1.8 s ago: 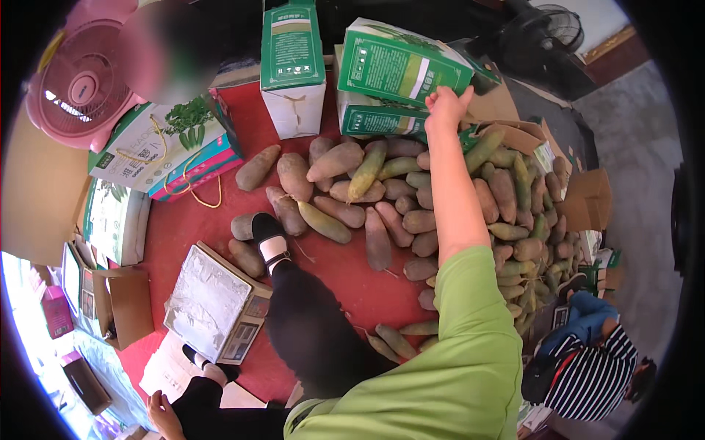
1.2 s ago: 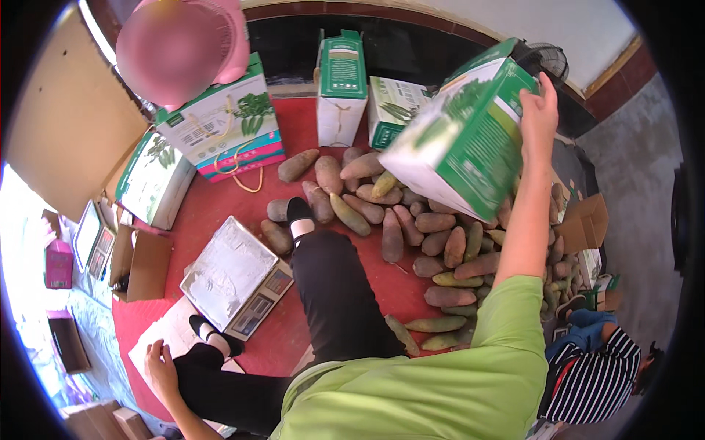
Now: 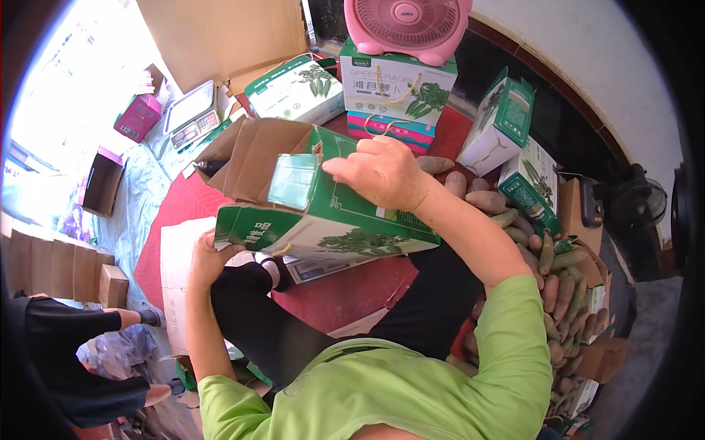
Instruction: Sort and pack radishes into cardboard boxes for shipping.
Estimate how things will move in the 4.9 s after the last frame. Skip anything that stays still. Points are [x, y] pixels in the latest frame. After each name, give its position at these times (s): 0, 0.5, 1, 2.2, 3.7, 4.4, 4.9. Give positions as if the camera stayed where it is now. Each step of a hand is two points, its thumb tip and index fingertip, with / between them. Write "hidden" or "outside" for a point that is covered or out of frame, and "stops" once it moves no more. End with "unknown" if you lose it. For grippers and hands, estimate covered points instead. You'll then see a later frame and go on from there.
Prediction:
green and white cardboard radish box: [325, 192] [297, 172] [309, 185] [315, 189] [315, 192] [311, 186] [309, 184]
green radish: [430, 356] [430, 356] [430, 356] [430, 356] hidden [477, 255] [375, 165]
left hand: [242, 252]/[239, 234] [283, 230]/[286, 228] [263, 230]/[270, 224] [239, 227]/[236, 221] [248, 237]/[252, 228] [253, 239]/[259, 231] [255, 237]/[258, 230]
right hand: [342, 179]/[329, 169] [398, 149]/[392, 137] [463, 236]/[463, 227] [479, 350]/[481, 345] [433, 342]/[438, 338] [486, 262]/[497, 252] [392, 151]/[403, 132]

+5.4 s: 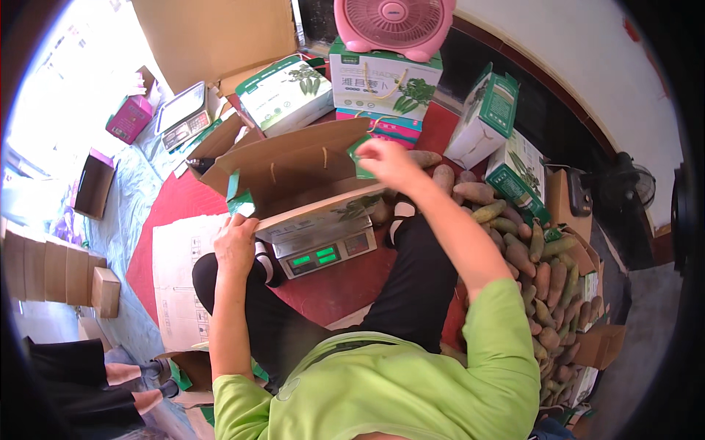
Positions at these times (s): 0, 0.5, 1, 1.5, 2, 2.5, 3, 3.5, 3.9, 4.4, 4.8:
green and white cardboard radish box: [303, 178] [319, 179] [312, 177] [313, 181] [312, 176] [309, 183] [306, 188] [303, 186] [307, 182] [308, 176] [309, 172]
long green radish: [451, 354] [451, 354] [449, 346] [446, 338] [443, 331] [469, 249] [368, 141] [321, 191] hidden hidden hidden
right hand: [361, 163]/[360, 155] [457, 300]/[460, 293] [428, 354]/[440, 343] [425, 363]/[429, 354] [437, 337]/[443, 328] [476, 252]/[486, 240] [386, 126]/[397, 107] [324, 157]/[327, 152] [454, 193]/[453, 188] [433, 314]/[434, 312] [429, 283]/[430, 282]

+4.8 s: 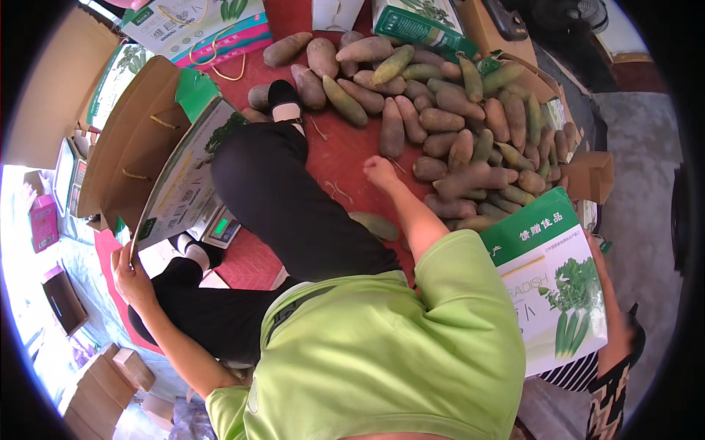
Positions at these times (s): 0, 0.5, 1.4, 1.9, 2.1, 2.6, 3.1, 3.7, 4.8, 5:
green and white cardboard radish box: [154, 154] [159, 153] [156, 155] [159, 165] [156, 173] [159, 173] [165, 172] [158, 168] [159, 180] [160, 177]
green radish with thin root: [374, 225] [374, 225] [372, 222] [387, 202] [364, 163] hidden hidden hidden hidden hidden
thick reddish-brown radish: [449, 206] [449, 206] [449, 206] [449, 206] [449, 206] [449, 206] [449, 206] [447, 202] [410, 181] [389, 125]
right hand: [365, 170]/[366, 167] [356, 170]/[359, 163] [356, 206]/[354, 200] [379, 182]/[382, 191] [379, 148]/[380, 158] [174, 4]/[176, 18] [220, 60]/[216, 60] [423, 204]/[431, 192] [416, 183]/[421, 162] [398, 136]/[403, 111]

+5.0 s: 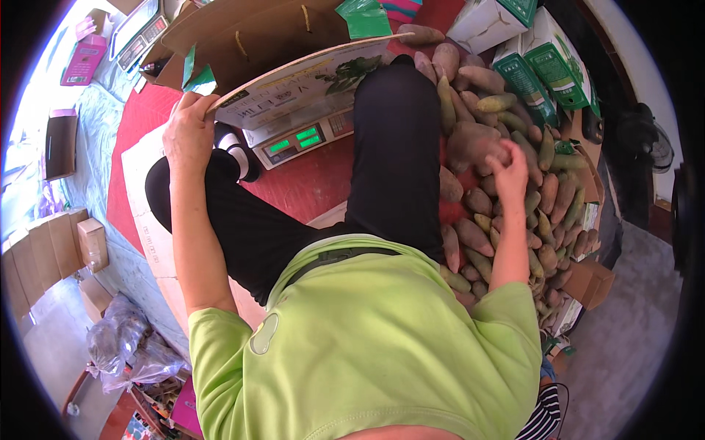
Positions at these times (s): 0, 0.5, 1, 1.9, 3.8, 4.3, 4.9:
green and white cardboard radish box: [286, 57] [285, 58] [276, 65] [271, 63] [283, 60] [278, 54] [282, 60]
yellowish green radish: hidden hidden hidden [453, 215] hidden [492, 78] [300, 53]
left hand: [213, 105]/[216, 98] [214, 101]/[217, 95] [210, 107]/[215, 98] [204, 108]/[208, 98] [205, 99]/[197, 77] [210, 100]/[202, 85] [206, 98]/[201, 83]
right hand: [490, 158]/[503, 142] outside outside [460, 187]/[472, 180] [436, 211]/[437, 195] [508, 84]/[531, 62] [376, 11]/outside

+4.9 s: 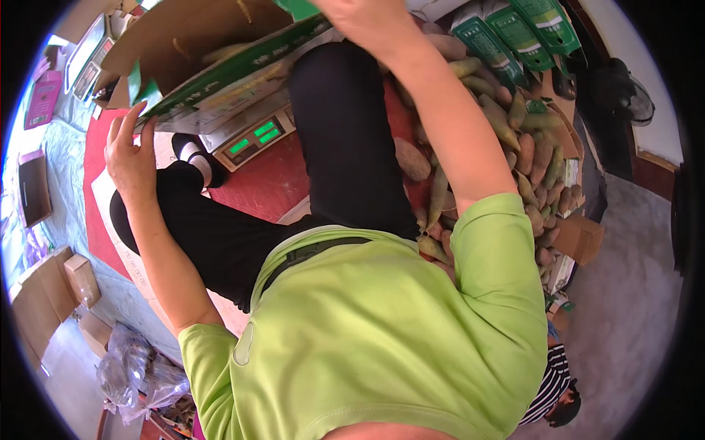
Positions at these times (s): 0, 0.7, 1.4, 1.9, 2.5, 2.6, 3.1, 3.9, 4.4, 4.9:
green and white cardboard radish box: [220, 60] [220, 58] [222, 58] [222, 68] [221, 56] [224, 54] [225, 61] [221, 62] [218, 55] [208, 45]
short dark green radish: [437, 196] [436, 185] [434, 139] hidden hidden hidden hidden hidden hidden hidden
tapered yellow-green radish: [493, 216] [493, 216] [493, 216] [493, 216] [493, 216] [493, 216] [493, 216] [488, 212] [430, 45] outside
left hand: [150, 117]/[143, 103] [144, 117]/[137, 101] [150, 119]/[143, 118] [148, 118]/[141, 116] [145, 120]/[139, 113] [147, 117]/[141, 110] [149, 118]/[143, 111] [149, 121]/[143, 116] [154, 118]/[149, 112] [158, 117]/[150, 113]
right hand: outside [424, 203]/[438, 197] [427, 165]/[436, 151] outside [417, 137]/[420, 128] [415, 173]/[420, 166] [464, 211]/[463, 213] [478, 204]/[474, 204] [443, 90]/[437, 84] outside

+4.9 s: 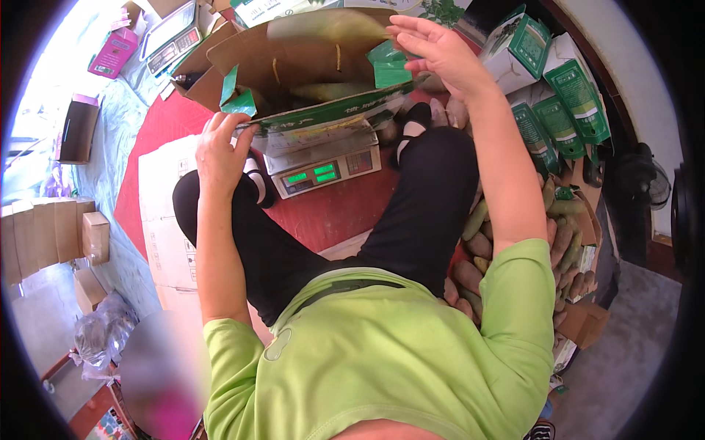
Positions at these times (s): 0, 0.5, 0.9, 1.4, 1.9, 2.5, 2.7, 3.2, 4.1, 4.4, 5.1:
green and white cardboard radish box: [314, 82] [316, 80] [313, 86] [311, 79] [313, 83] [227, 85] [168, 119] [176, 272] [219, 311] stops
thick reddish-brown radish: hidden hidden hidden hidden [318, 119] [252, 123] [205, 146] [212, 270] hidden hidden hidden
tapered yellow-green radish: [328, 26] [302, 101] [302, 101] [302, 101] [302, 101] [240, 104] [190, 131] [191, 265] hidden hidden hidden
left hand: [253, 126]/[246, 120] [254, 126]/[245, 120] [210, 108]/[209, 98] [220, 88]/[216, 95] [227, 94]/[236, 103] [141, 140]/[161, 133] [109, 190]/[127, 175] [148, 319]/[159, 306] [142, 349]/[139, 346] [215, 236]/[205, 222] [255, 244]/[250, 234]
right hand: [404, 33]/[395, 24] [403, 46]/[402, 53] [406, 50]/[402, 59] [395, 51]/[391, 62] [397, 49]/[392, 61] [325, 16]/[324, 24] [232, 36]/[242, 40] [183, 223]/[194, 198] [223, 134]/[223, 124] [334, 108]/[335, 100] [349, 123]/[348, 106]

